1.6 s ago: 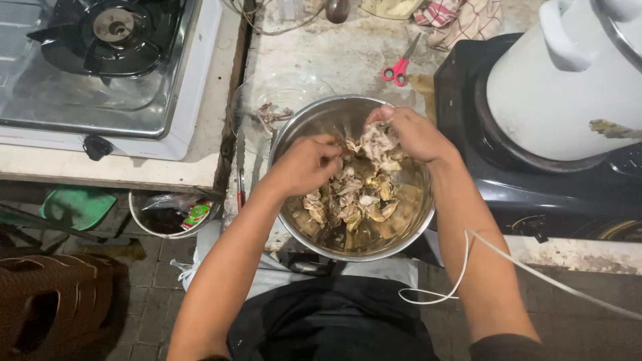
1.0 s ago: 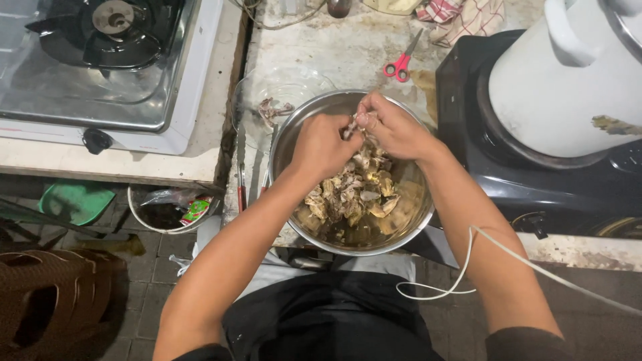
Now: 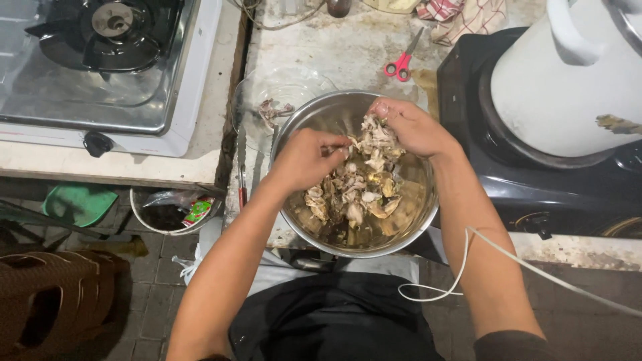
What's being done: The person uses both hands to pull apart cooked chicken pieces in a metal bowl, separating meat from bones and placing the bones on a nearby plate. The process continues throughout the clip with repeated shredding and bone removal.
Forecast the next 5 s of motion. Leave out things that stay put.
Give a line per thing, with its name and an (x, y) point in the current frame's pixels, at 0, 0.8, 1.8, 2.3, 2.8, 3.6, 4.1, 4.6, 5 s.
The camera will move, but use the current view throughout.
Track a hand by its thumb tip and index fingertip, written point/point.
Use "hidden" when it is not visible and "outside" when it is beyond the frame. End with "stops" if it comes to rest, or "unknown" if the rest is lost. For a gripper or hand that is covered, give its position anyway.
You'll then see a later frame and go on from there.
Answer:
cooked chicken piece with bone: (378, 138) (382, 116) (371, 131) (364, 120) (359, 126) (348, 131) (347, 124) (343, 123) (336, 125)
left hand: (346, 159)/(352, 146) (337, 143)/(341, 137) (348, 147)/(363, 117) (351, 136)/(349, 124) (349, 143)/(344, 131) (336, 147)/(332, 147) (337, 142)/(334, 144) (334, 142)/(329, 144) (328, 134)/(324, 137)
right hand: (377, 101)/(369, 118) (387, 117)/(384, 88) (375, 139)/(365, 103) (363, 138)/(372, 100) (356, 141)/(357, 116) (367, 134)/(350, 106) (347, 149)/(359, 108) (352, 139)/(353, 112) (356, 131)/(357, 121)

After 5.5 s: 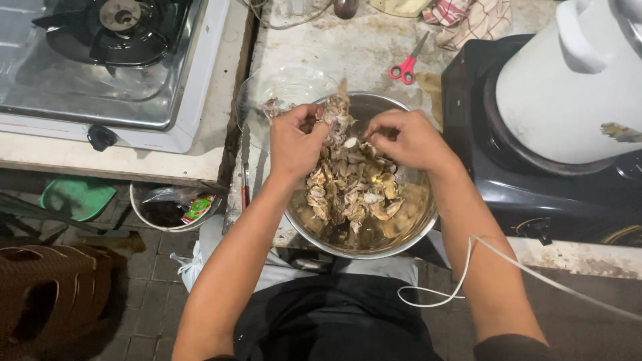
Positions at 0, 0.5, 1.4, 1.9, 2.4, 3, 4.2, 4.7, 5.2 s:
cooked chicken piece with bone: (337, 118) (346, 124) (356, 153) (352, 137) (352, 133) (352, 132) (354, 137) (356, 140) (345, 147)
left hand: (321, 128)/(326, 120) (330, 131)/(335, 119) (357, 173)/(350, 160) (346, 149)/(338, 155) (345, 143)/(343, 147) (339, 141)/(337, 143) (338, 146)/(339, 156) (345, 148)/(340, 155) (330, 143)/(333, 155)
right hand: (369, 140)/(366, 134) (351, 151)/(365, 145) (363, 151)/(359, 144) (370, 149)/(369, 147) (351, 143)/(367, 139) (365, 132)/(368, 142) (361, 156)/(374, 130) (357, 142)/(353, 129) (361, 148)/(351, 149)

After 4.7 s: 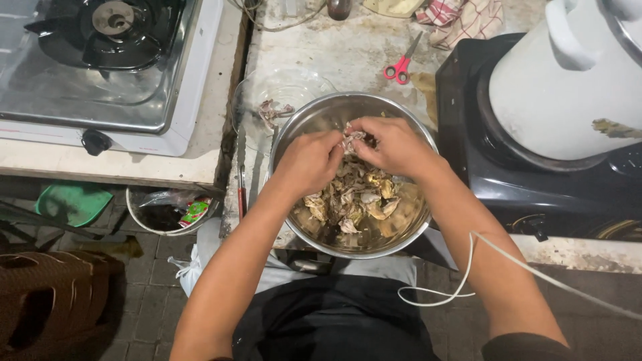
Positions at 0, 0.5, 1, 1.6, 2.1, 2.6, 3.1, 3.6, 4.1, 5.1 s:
cooked chicken piece with bone: (352, 141) (341, 149) (353, 144) (362, 149) (367, 140) (365, 144) (365, 139) (364, 143) (360, 143) (354, 145)
left hand: (341, 150)/(336, 157) (326, 145)/(329, 157) (342, 155)/(336, 156) (351, 163)/(344, 169) (343, 139)/(345, 157) (352, 150)/(351, 169) (256, 109)/(259, 113) (350, 144)/(353, 138) (352, 142)/(349, 145) (348, 149)/(354, 141)
right hand: (354, 144)/(349, 131) (357, 150)/(347, 150) (364, 145)/(350, 143) (377, 141)/(353, 144) (366, 154)/(362, 132) (357, 141)/(358, 141) (375, 138)/(353, 132) (368, 145)/(354, 130) (361, 148)/(351, 138) (356, 140)/(360, 147)

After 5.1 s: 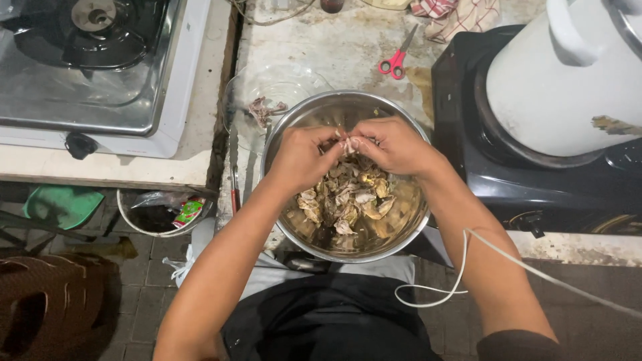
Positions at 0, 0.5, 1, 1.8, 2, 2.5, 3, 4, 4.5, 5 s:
cooked chicken piece with bone: (350, 145) (350, 144) (357, 162) (355, 146) (357, 137) (355, 146) (351, 142) (356, 145) (359, 137) (342, 132)
left hand: (343, 150)/(350, 142) (336, 150)/(337, 148) (347, 169)/(345, 169) (336, 172)/(337, 158) (343, 153)/(341, 122) (338, 146)/(344, 131) (340, 140)/(340, 136) (342, 147)/(342, 149) (345, 145)/(346, 135) (327, 139)/(325, 129)
right hand: (351, 140)/(356, 147) (356, 147)/(350, 140) (359, 167)/(349, 161) (362, 167)/(357, 144) (354, 161)/(359, 141) (357, 165)/(344, 142) (356, 152)/(359, 152) (353, 161)/(349, 138) (366, 126)/(365, 136) (376, 155)/(361, 127)

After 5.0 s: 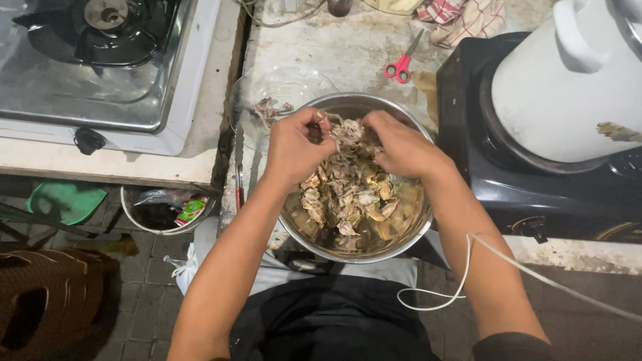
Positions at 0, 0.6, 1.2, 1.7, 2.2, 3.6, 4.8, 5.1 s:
cooked chicken piece with bone: (347, 134) (352, 140) (353, 144) (357, 140) (357, 142) (367, 141) (354, 132) (358, 132)
left hand: (332, 140)/(331, 131) (338, 143)/(341, 145) (338, 139)/(341, 145) (343, 142)/(348, 130) (348, 139)/(351, 128) (350, 148)/(355, 136) (342, 159)/(339, 129) (358, 140)/(354, 134)
right hand: (380, 158)/(365, 130) (353, 154)/(344, 119) (363, 141)/(360, 112) (366, 142)/(356, 127) (368, 141)/(354, 126) (366, 142)/(354, 129) (365, 142)/(371, 96) (360, 150)/(362, 111)

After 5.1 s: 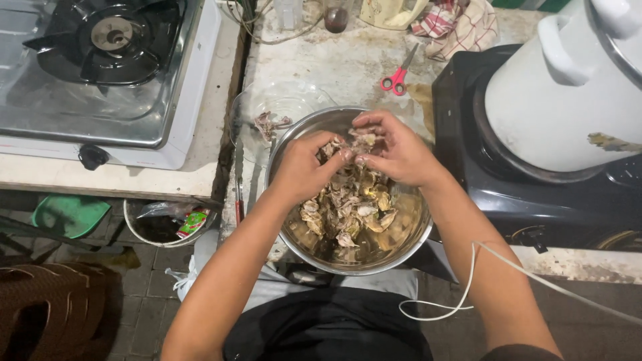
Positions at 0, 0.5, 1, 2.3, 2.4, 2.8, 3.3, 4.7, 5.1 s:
cooked chicken piece with bone: (353, 144) (344, 156) (346, 154) (362, 147) (362, 145) (359, 143) (360, 139) (348, 147) (345, 153)
left hand: (354, 152)/(349, 146) (344, 164)/(344, 153) (340, 167)/(339, 156) (360, 195)/(349, 137) (369, 195)/(352, 130) (350, 152)/(352, 144) (338, 143)/(338, 141) (348, 157)/(340, 157) (341, 155)/(339, 153)
right hand: (356, 161)/(357, 124) (359, 155)/(356, 150) (354, 162)/(353, 148) (370, 145)/(380, 122) (368, 145)/(377, 124) (366, 153)/(367, 129) (365, 152)/(368, 125) (360, 153)/(354, 150) (358, 157)/(359, 163)

